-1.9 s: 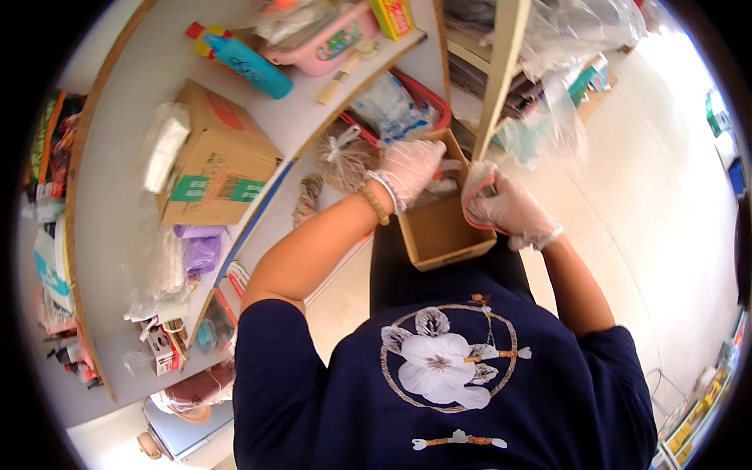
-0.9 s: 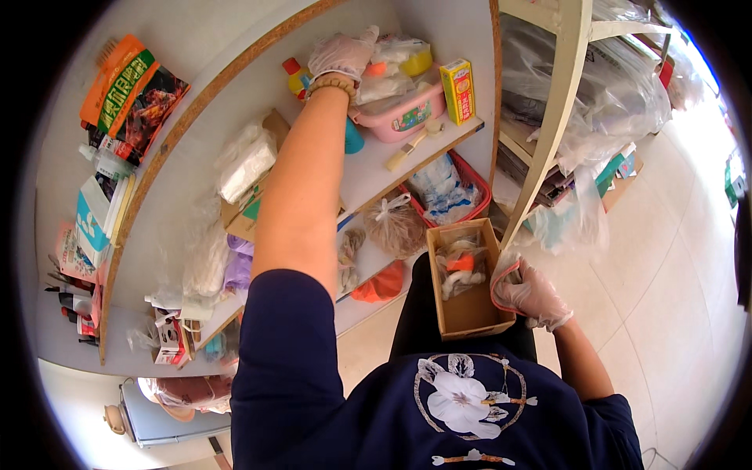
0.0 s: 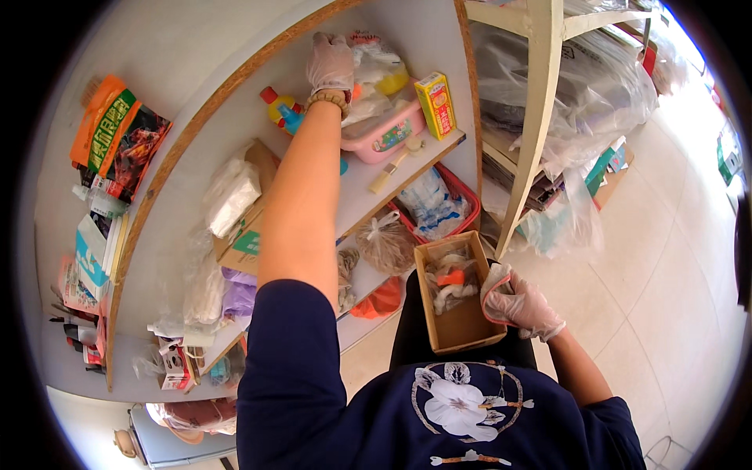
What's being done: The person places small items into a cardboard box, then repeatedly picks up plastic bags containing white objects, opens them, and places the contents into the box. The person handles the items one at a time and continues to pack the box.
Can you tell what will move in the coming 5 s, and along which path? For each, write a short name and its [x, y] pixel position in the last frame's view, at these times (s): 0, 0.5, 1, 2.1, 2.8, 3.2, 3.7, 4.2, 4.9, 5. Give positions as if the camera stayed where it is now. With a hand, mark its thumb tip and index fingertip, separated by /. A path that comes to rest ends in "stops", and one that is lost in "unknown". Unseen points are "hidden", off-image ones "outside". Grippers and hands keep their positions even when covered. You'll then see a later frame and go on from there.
gray cloth with red trim: [495, 294] [565, 261] [511, 250] [527, 237] [545, 246] [515, 248] [562, 262] [592, 242] [538, 226] [536, 226]
bagged white and orange faucet: [368, 56] [446, 150] [488, 263] [493, 270] [510, 258] [492, 269] [431, 196] [463, 223] [493, 232] [490, 235]
left hand: [338, 38]/[330, 42] [409, 121]/[403, 120] [497, 215]/[500, 209] [510, 233]/[514, 199] [500, 237]/[498, 234] [506, 218]/[497, 220] [383, 157]/[391, 174] [413, 168]/[427, 186] [466, 185]/[472, 205] [464, 187]/[471, 206]
right hand: [490, 296]/[494, 280] [556, 298]/[558, 246] [494, 236]/[496, 212] [513, 221]/[512, 205] [526, 237]/[525, 208] [500, 246]/[500, 232] [560, 265]/[566, 229] [576, 231]/[584, 193] [504, 233]/[519, 189] [509, 224]/[520, 198]

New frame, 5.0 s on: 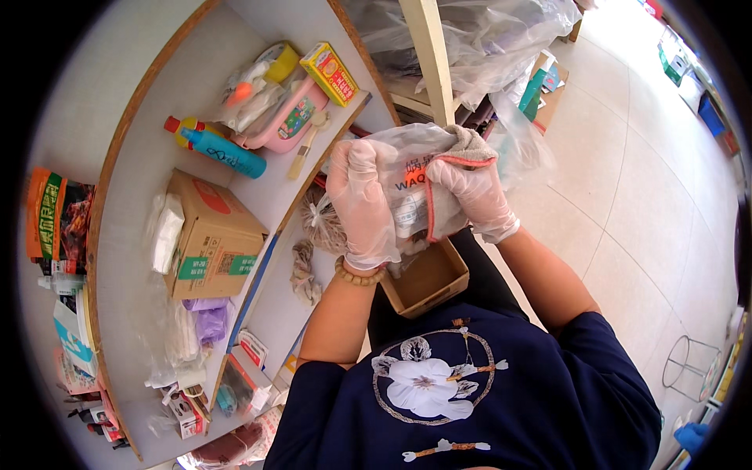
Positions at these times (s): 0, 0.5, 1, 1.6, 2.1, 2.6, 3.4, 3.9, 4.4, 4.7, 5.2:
gray cloth with red trim: [461, 159] [503, 160] [460, 164] [487, 176] [485, 156] [472, 168] [481, 153] [479, 145] [497, 141] [472, 190] [501, 157]
bagged white and orange faucet: [411, 182] [415, 190] [433, 224] [420, 192] [428, 174] [426, 202] [428, 179] [433, 190] [442, 191] [427, 170] [425, 178]
left hand: [362, 141]/[378, 159] [384, 145]/[396, 158] [431, 164]/[432, 147] [376, 138]/[387, 147] [374, 133]/[375, 131] [412, 143]/[414, 150] [381, 159]/[391, 161] [419, 167]/[409, 150] [451, 186]/[428, 174] [422, 164]/[408, 158] [428, 174]/[400, 161]
right hand: [427, 165]/[436, 135] [539, 129]/[500, 120] [419, 206]/[422, 153] [471, 172]/[462, 144] [455, 148]/[450, 145] [438, 162]/[442, 156] [469, 133]/[462, 136] [443, 141]/[443, 137] [515, 97]/[495, 103] [490, 136]/[457, 137] [534, 125]/[502, 122]

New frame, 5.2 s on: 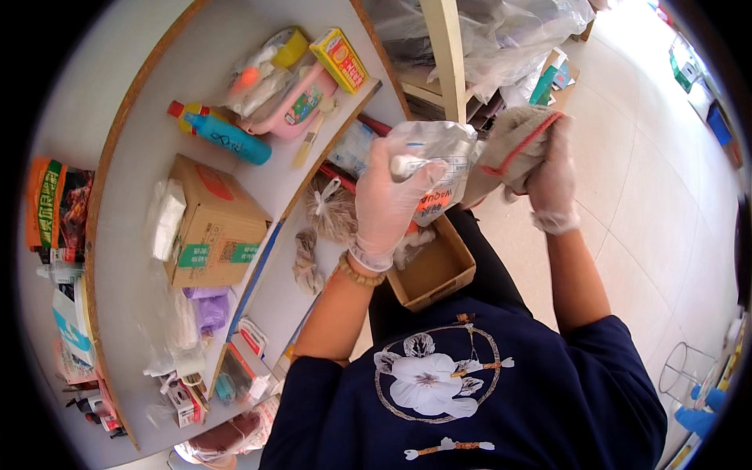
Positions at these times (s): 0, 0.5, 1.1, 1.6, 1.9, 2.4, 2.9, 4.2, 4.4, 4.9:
gray cloth with red trim: [513, 150] [527, 160] [465, 182] [506, 135] [542, 139] [502, 152] [483, 190] [480, 169] [441, 186] [483, 167]
bagged white and orange faucet: [435, 168] [441, 175] [456, 178] [467, 181] [449, 179] [447, 177] [421, 140] [402, 132] [435, 112] [444, 211]
left hand: [439, 164]/[410, 150] [456, 179]/[431, 157] [465, 208]/[452, 176] [485, 204]/[465, 181] [464, 193]/[461, 182] [462, 193]/[459, 186] [433, 159]/[424, 142] [420, 160]/[407, 132] [400, 181]/[419, 165] [435, 210]/[446, 177]
right hand: [548, 120]/[515, 115] [508, 168]/[504, 120] [432, 161]/[443, 153] [522, 125]/[498, 100] [508, 125]/[506, 102] [475, 134]/[482, 109] [455, 193]/[457, 172] [437, 183]/[429, 160] [410, 197]/[404, 159] [450, 180]/[432, 137]

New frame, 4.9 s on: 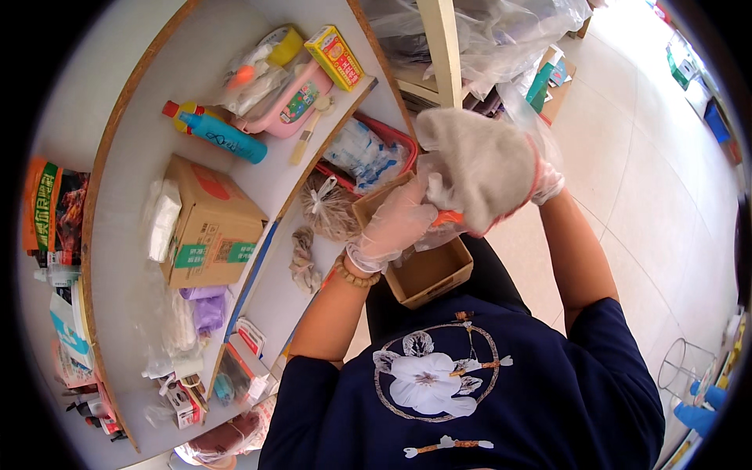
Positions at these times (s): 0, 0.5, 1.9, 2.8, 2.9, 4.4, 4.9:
gray cloth with red trim: [482, 164] [466, 167] [518, 168] [456, 195] [456, 191] [473, 230] [473, 229]
bagged white and orange faucet: [442, 209] [453, 222] [432, 185] [407, 131] [406, 131] [400, 236] [398, 227]
left hand: [433, 208]/[444, 174] [446, 207]/[451, 191] [424, 171]/[428, 159] [400, 142]/[395, 120] [405, 142]/[397, 120] [404, 212]/[409, 207] [397, 225]/[402, 193]
right hand: [448, 177]/[430, 134] [434, 155]/[434, 149] [488, 172]/[487, 150] [423, 190]/[416, 161] [420, 186]/[415, 156] [453, 242]/[447, 234] [461, 246]/[454, 236]

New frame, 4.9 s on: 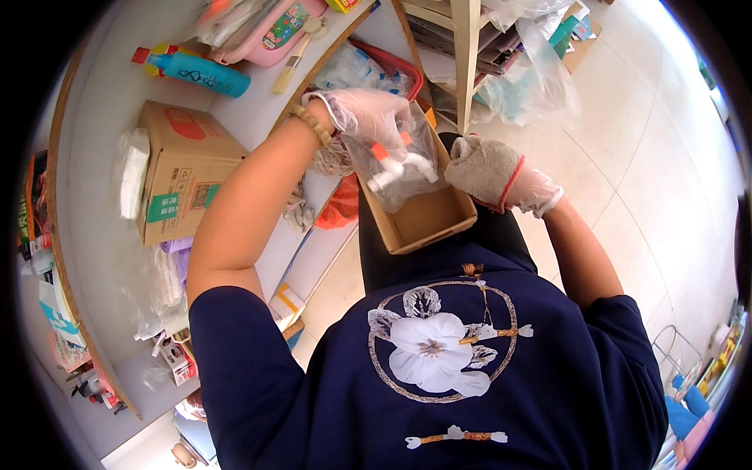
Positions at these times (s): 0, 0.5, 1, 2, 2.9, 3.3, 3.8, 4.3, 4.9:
gray cloth with red trim: [484, 172] [486, 171] [480, 174] [485, 178] [515, 98] [495, 97] [554, 97] [481, 115] [515, 121]
bagged white and orange faucet: [397, 162] [412, 181] [423, 184] stops
bagged white and orange faucet: [220, 8] [220, 8] [220, 8] [220, 8] [448, 96] [431, 103] [440, 108] [434, 158] [385, 89]
left hand: [397, 160]/[403, 125] [420, 156]/[419, 135] [412, 210]/[417, 197] [202, 28]/[179, 34] [431, 61]/[415, 19] [408, 60]/[430, 60] [402, 55]/[408, 62] [439, 68]/[435, 67] [303, 45]/[328, 55]
right hand: [468, 189]/[462, 177] [454, 178]/[450, 164] [437, 185]/[458, 174] [454, 189]/[461, 175] [491, 100]/[493, 46] [479, 74]/[477, 57] [535, 85]/[542, 46] [463, 132]/[445, 84] [499, 148]/[487, 90]

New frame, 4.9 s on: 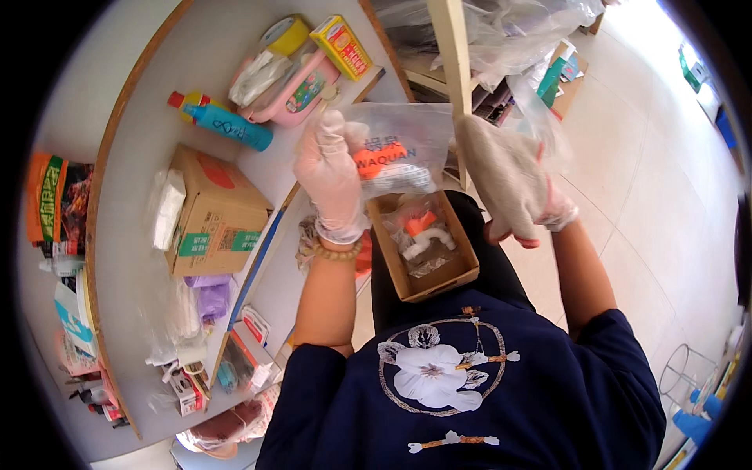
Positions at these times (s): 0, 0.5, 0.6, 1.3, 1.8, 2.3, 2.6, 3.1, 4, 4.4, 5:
gray cloth with red trim: [503, 176] [472, 164] [475, 163] [492, 150] [481, 163] [474, 148] [484, 143] [494, 137] [492, 175] [497, 147] [497, 152]
bagged white and orange faucet: [394, 153] [435, 199] [437, 198] [439, 168] [421, 140] [428, 148] [425, 149] [431, 149] [451, 163] [460, 192] [438, 164]
left hand: [329, 117]/[347, 125] [450, 128]/[440, 116] [458, 129]/[448, 122] [431, 116]/[429, 117] [410, 100]/[425, 112] [387, 110]/[411, 120] [374, 119]/[398, 124] [355, 120]/[362, 107] [445, 146]/[442, 140] [465, 157]/[460, 157] [447, 132]/[446, 134]
right hand: [490, 202]/[479, 151] [430, 166]/[427, 133] [439, 159]/[436, 133] [464, 144]/[464, 120] [448, 144]/[448, 123] [442, 149]/[450, 130] [454, 124]/[460, 120] [474, 108]/[474, 111] [467, 148]/[469, 112] [468, 132]/[470, 116] [457, 147]/[458, 128]

